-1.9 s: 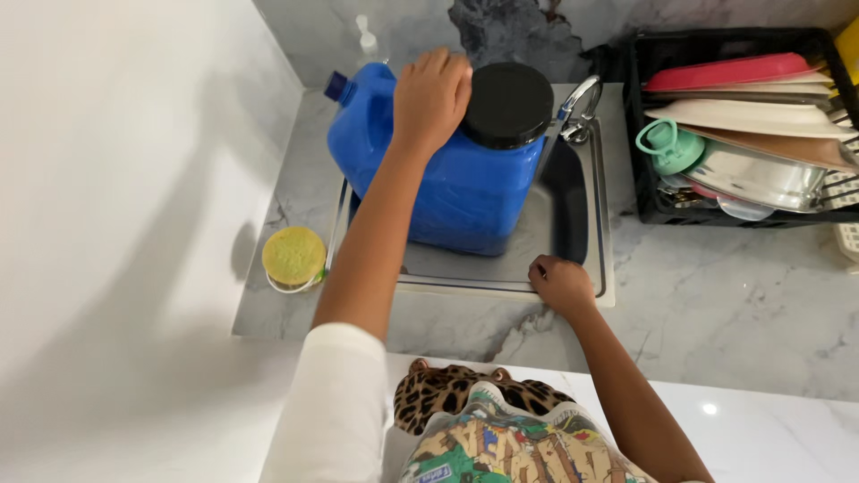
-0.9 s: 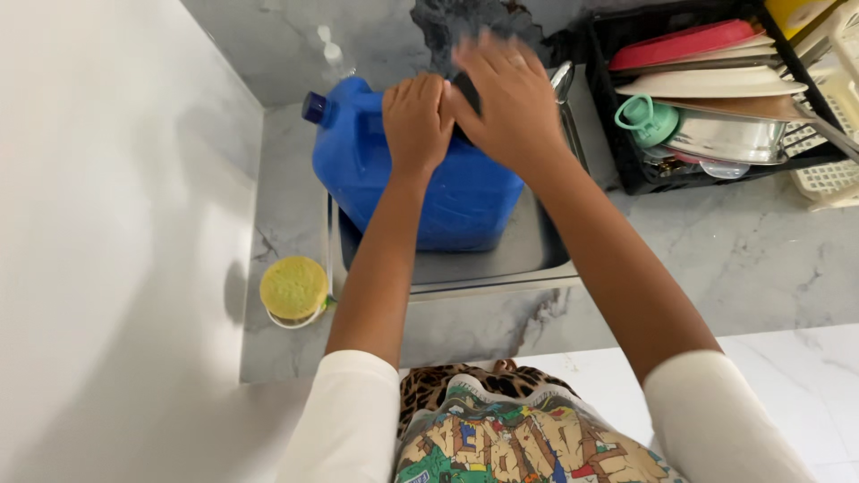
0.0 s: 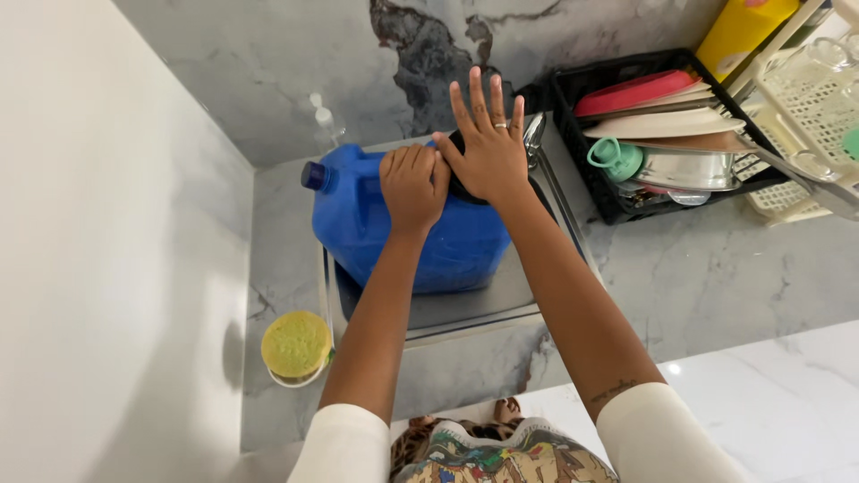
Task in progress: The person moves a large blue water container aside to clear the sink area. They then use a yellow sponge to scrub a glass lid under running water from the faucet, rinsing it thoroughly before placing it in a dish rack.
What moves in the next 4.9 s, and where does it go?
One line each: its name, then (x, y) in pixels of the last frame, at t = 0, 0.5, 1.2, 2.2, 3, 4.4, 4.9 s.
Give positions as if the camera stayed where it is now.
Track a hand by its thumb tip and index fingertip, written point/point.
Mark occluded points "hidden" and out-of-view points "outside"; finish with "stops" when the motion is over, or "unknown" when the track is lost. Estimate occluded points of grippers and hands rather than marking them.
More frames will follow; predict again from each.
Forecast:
left hand: (437, 157)/(437, 178) (447, 151)/(429, 100) (442, 152)/(417, 117) (418, 172)/(405, 192) (418, 158)/(404, 184) (415, 153)/(408, 179) (415, 155)/(411, 179)
right hand: (434, 146)/(454, 92) (439, 150)/(448, 127) (443, 146)/(453, 138) (465, 155)/(459, 146) (530, 169)/(514, 165) (503, 122)/(500, 149) (525, 168)/(515, 165)

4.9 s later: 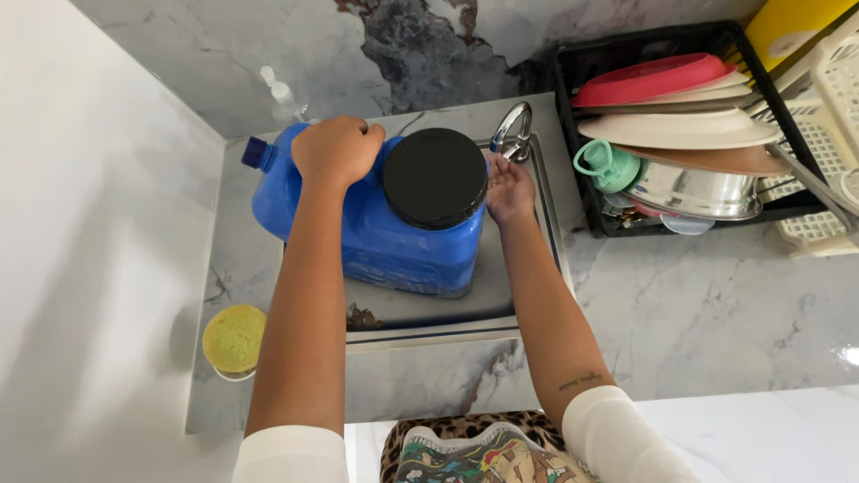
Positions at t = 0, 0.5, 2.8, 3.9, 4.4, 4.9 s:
large blue water container: (378, 217) (378, 216) (351, 232) (375, 216) (373, 220) (370, 222)
left hand: (370, 143)/(365, 170) (373, 139)/(366, 167) (394, 152)/(371, 145) (383, 153)/(350, 176) (384, 156)/(353, 160) (387, 159)/(354, 156)
right hand: (509, 160)/(498, 156) (503, 159)/(492, 157) (478, 327)/(504, 309) (511, 189)/(493, 188) (511, 166)/(495, 150) (511, 169)/(501, 152)

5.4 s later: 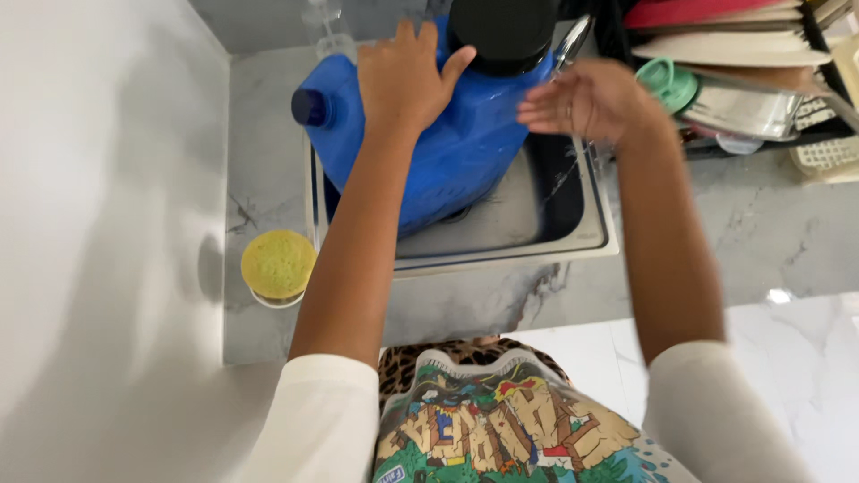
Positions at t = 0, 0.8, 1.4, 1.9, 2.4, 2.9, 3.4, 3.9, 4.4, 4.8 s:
large blue water container: (427, 123) (426, 125) (435, 122) (441, 120) (440, 132) (437, 140) (437, 140) (431, 132) (435, 128) (438, 144)
left hand: (472, 53)/(428, 45) (478, 64)/(431, 50) (475, 75)/(421, 69) (477, 73)/(421, 70) (477, 82)/(432, 76) (483, 12)/(494, 56) unknown
right hand: (561, 85)/(532, 107) (545, 139)/(534, 153) (550, 94)/(541, 77) (555, 86)/(548, 74) (606, 31)/(587, 16) outside (509, 27)/(500, 5) (504, 14)/(502, 1) (468, 81)/(493, 11) (545, 39)/(553, 16)

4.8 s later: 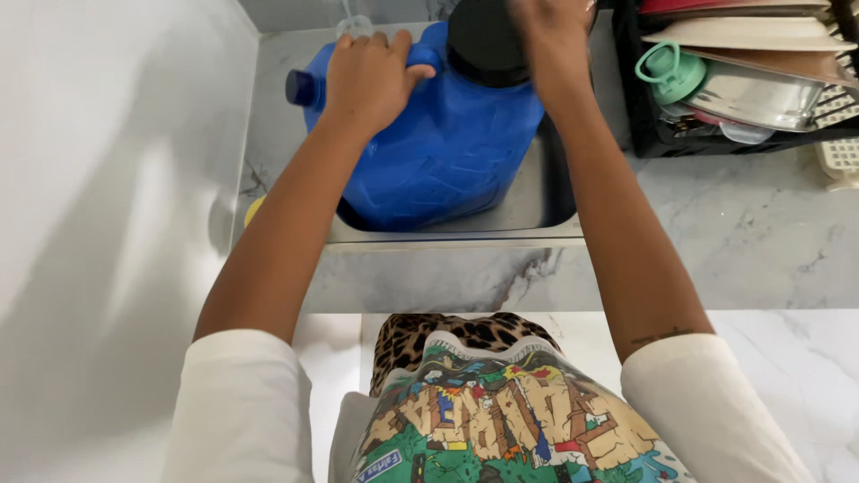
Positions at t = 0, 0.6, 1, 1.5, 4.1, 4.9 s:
large blue water container: (429, 121) (431, 115) (408, 104) (394, 92) (150, 49) (206, 43)
left hand: (441, 74)/(403, 53) (415, 81)/(373, 69) (373, 50)/(327, 56) (343, 79)/(295, 62) outside (217, 1)/(192, 6)
right hand: (526, 16)/outside (547, 211)/(552, 223) (544, 207)/(556, 228) (542, 90)/(559, 32) (524, 218)/(526, 219) (525, 218)/(528, 220)

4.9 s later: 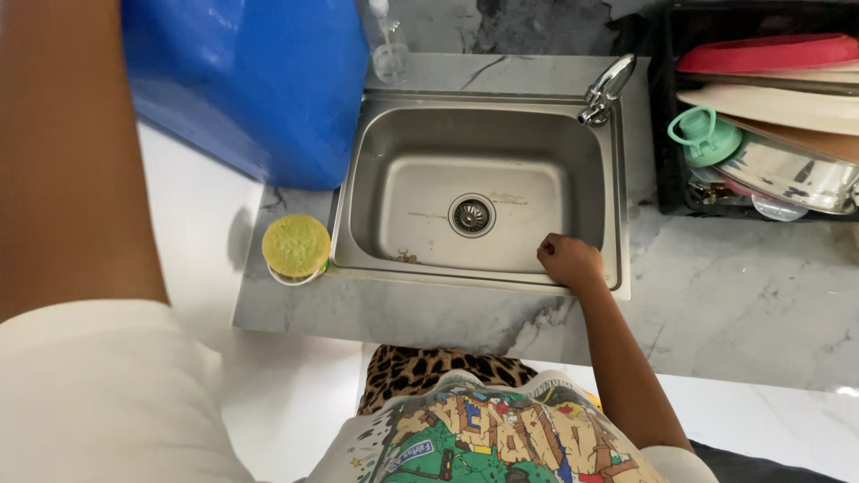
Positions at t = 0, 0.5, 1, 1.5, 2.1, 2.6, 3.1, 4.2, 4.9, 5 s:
large blue water container: (248, 74) (298, 84) (332, 91) stops
dish soap tub with yellow sponge: (297, 248) (297, 248) (297, 248) (296, 255) (288, 232) (280, 219) stops
black dish rack with dishes: (768, 114) (768, 114) (768, 114) (768, 114) (768, 114) (768, 114) (768, 114) (782, 119) (756, 163) (757, 173)
right hand: (544, 261)/(547, 262) (544, 262)/(548, 264) (546, 265)/(550, 266) (542, 262)/(547, 264) (543, 259)/(543, 259) (750, 299)/(748, 290) (651, 245)/(701, 235) (727, 192)/(722, 200) (706, 266)/(696, 255) (704, 280)/(690, 273)

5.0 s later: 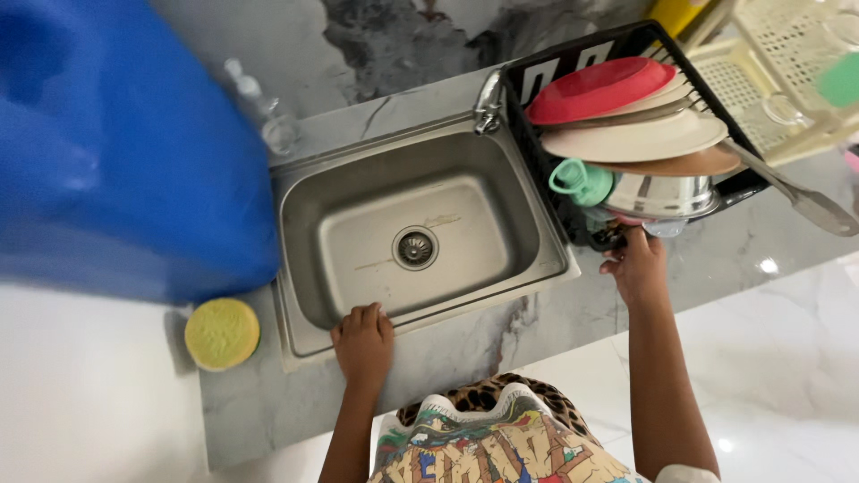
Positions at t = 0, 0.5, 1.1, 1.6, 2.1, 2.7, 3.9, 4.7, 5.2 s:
black dish rack with dishes: (631, 138) (636, 181) (631, 200) (603, 209) (594, 210) (594, 209) (634, 193) (633, 197) (636, 186)
small white cap: hidden (587, 42) (587, 42) (587, 42) (587, 42) (587, 42) (588, 38) (554, 49) (597, 218)
left hand: (381, 323)/(381, 313) (394, 309)/(390, 294) (512, 170)/(484, 154) (489, 171)/(472, 164) (478, 188)/(472, 189) (477, 192)/(462, 190) (536, 189)/(506, 176) (533, 195)/(507, 180) (530, 188)/(500, 176)
right hand: (628, 237)/(616, 235) (646, 280)/(626, 282) (665, 314)/(648, 312) (828, 235)/(810, 232) (830, 155)/outside (845, 193)/(850, 172) (589, 50)/(580, 52) (577, 43)/(568, 58) (608, 253)/(595, 236)

